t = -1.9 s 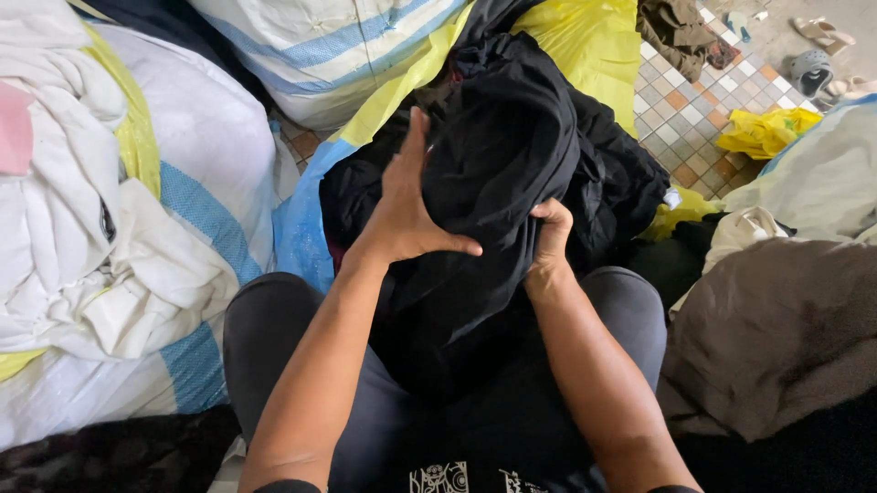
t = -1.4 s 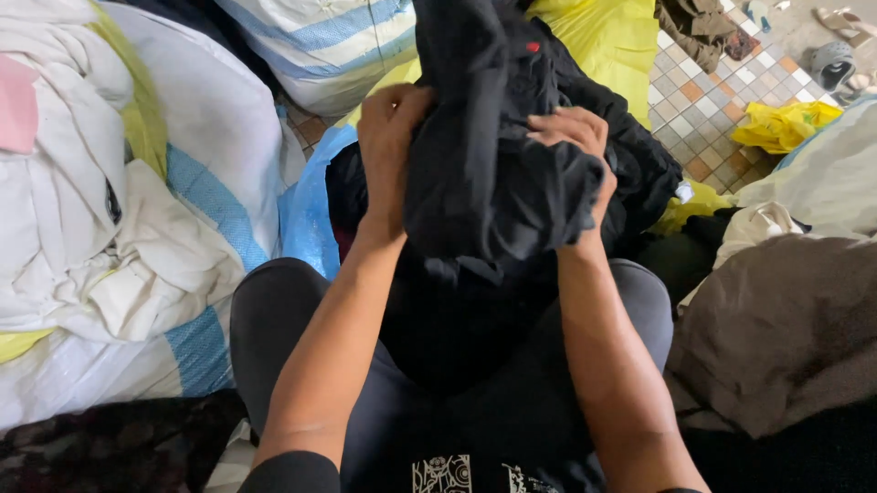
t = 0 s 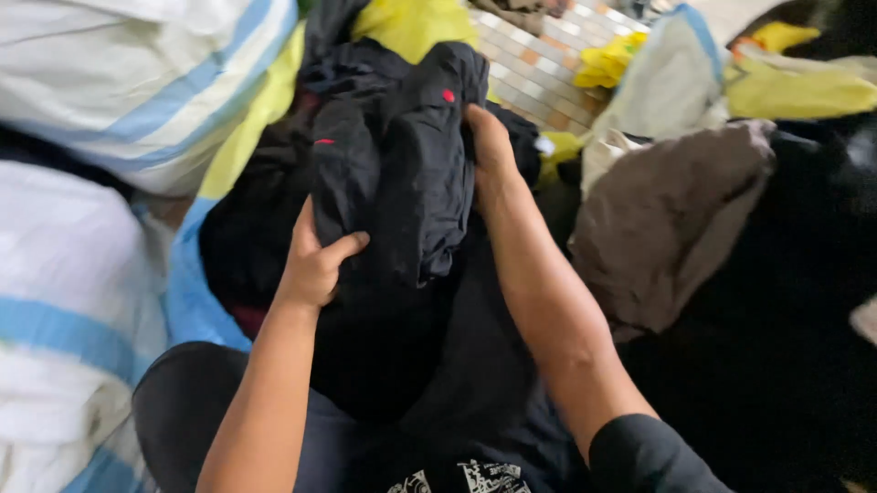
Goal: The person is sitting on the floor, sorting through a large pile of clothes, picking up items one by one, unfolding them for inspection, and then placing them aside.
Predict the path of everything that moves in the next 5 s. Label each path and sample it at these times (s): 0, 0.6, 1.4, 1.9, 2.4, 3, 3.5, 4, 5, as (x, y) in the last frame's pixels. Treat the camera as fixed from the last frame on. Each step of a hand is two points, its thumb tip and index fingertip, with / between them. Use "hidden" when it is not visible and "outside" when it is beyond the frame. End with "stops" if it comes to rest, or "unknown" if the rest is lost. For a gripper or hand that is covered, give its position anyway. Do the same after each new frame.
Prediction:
black garment with red buttons: (400, 171) (712, 220) (635, 216) stops
plain black trousers: hidden (337, 195) (337, 195) (337, 195) (337, 195) (320, 181) (318, 229) (329, 251) (332, 235)
left hand: (369, 237)/(354, 189) (643, 308)/(632, 285) (626, 321)/(631, 301) (293, 262)/(289, 247) (313, 262)/(300, 231) (295, 210)/(292, 212) (299, 239)/(274, 223) (298, 250)/(294, 219) (260, 219)/(242, 209)
right hand: (461, 109)/(454, 102) (745, 157)/(781, 114) (604, 150)/(645, 123) (399, 197)/(395, 166) (400, 169)/(430, 138) (342, 193)/(346, 182) (312, 337)/(299, 326) (341, 248)/(341, 217) (386, 182)/(395, 166)

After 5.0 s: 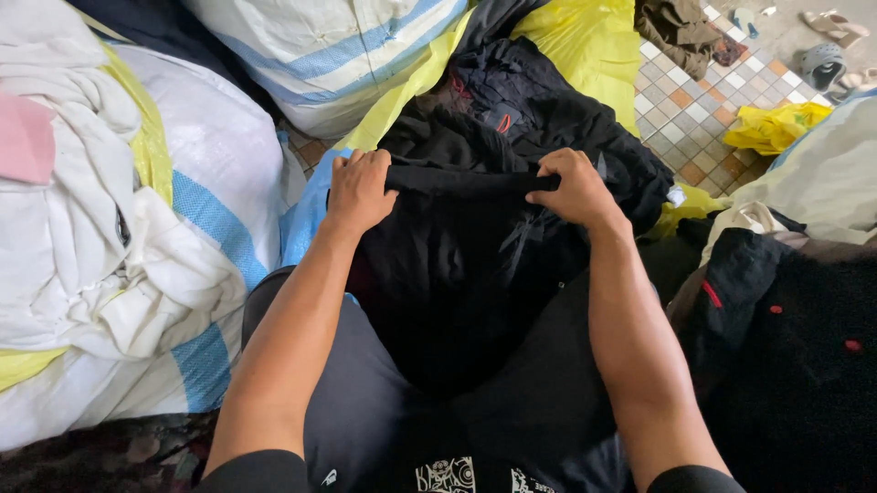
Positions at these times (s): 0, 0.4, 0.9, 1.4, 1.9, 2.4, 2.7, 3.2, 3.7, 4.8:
plain black trousers: (459, 233) (468, 255) (461, 258) (460, 244) (449, 242) (438, 236) (449, 251) (450, 260) (451, 243) (451, 241)
left hand: (394, 192)/(384, 178) (411, 223)/(400, 218) (399, 203)/(381, 211) (351, 178)/(353, 179) (350, 186)/(349, 178) (333, 177)/(337, 170) (348, 195)/(352, 192) (357, 206)/(353, 203) (345, 185)/(347, 177) (378, 194)/(362, 161)
right hand: (526, 198)/(540, 184) (528, 211)/(539, 213) (519, 207)/(540, 214) (546, 192)/(551, 183) (559, 202)/(559, 194) (521, 212)/(526, 207) (530, 217)/(532, 208) (538, 224)/(548, 218) (549, 202)/(544, 187) (524, 199)/(535, 179)

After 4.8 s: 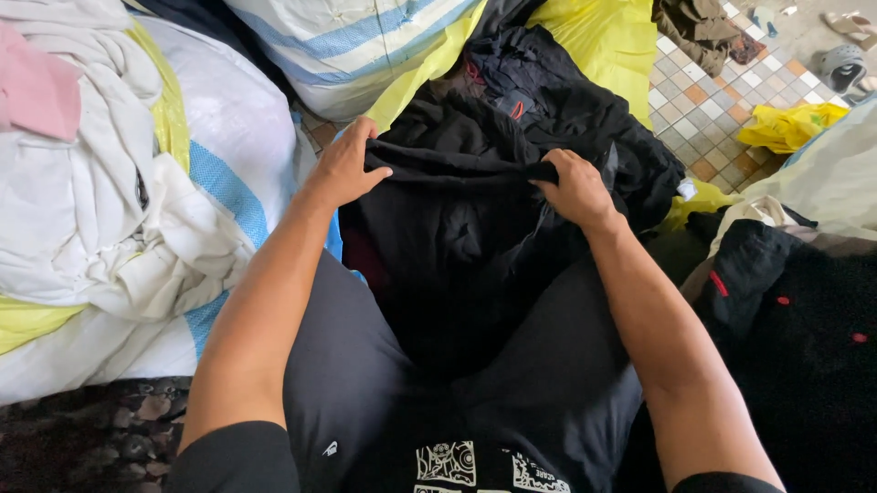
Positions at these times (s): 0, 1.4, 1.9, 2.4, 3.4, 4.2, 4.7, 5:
plain black trousers: (459, 216) (464, 201) (470, 182) (468, 150) (436, 176) (432, 136) (433, 131) (434, 173)
left hand: (388, 172)/(374, 138) (414, 141)/(394, 167) (482, 164)/(468, 145) (425, 93)/(420, 55) (407, 97)/(411, 121) (346, 81)/(389, 86) (306, 84)/(343, 75) (358, 100)/(366, 102)
right hand: (533, 183)/(544, 163) (519, 155)/(527, 156) (494, 165)/(487, 150) (481, 224)/(470, 164) (428, 252)/(432, 214) (492, 175)/(490, 164) (524, 157)/(536, 143) (514, 212)/(527, 184)

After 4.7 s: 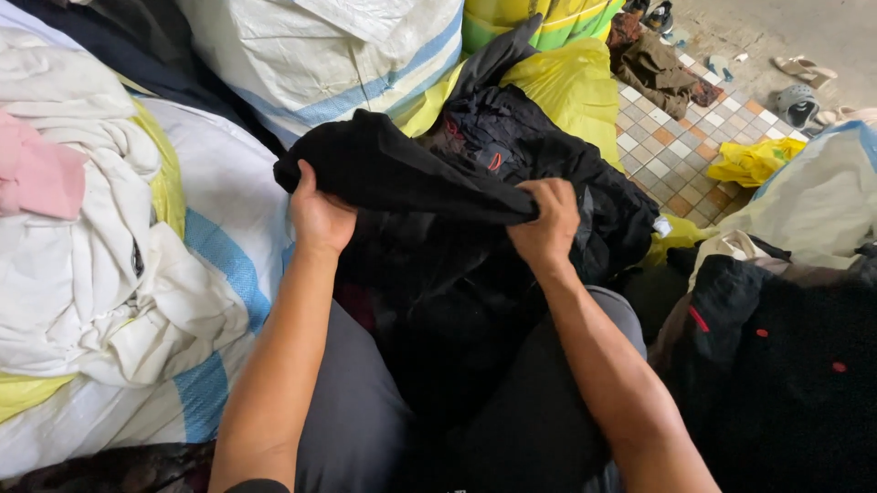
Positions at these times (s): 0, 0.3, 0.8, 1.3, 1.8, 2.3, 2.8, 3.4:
plain black trousers: (418, 192) (422, 227) (427, 227) (446, 250) (439, 250) (421, 256) (408, 269) (435, 261)
left hand: (300, 157)/(334, 146) (348, 167)/(356, 167) (403, 189)/(406, 181) (432, 298)/(438, 283) (388, 313)/(398, 293) (390, 262)/(384, 251) (386, 257)/(388, 267) (405, 300)/(401, 284)
right hand: (505, 210)/(514, 198) (502, 260)/(513, 232) (470, 226)/(431, 254) (495, 207)/(493, 214) (482, 254)/(504, 252) (388, 325)/(405, 251) (386, 320)/(380, 279) (473, 269)/(505, 251)

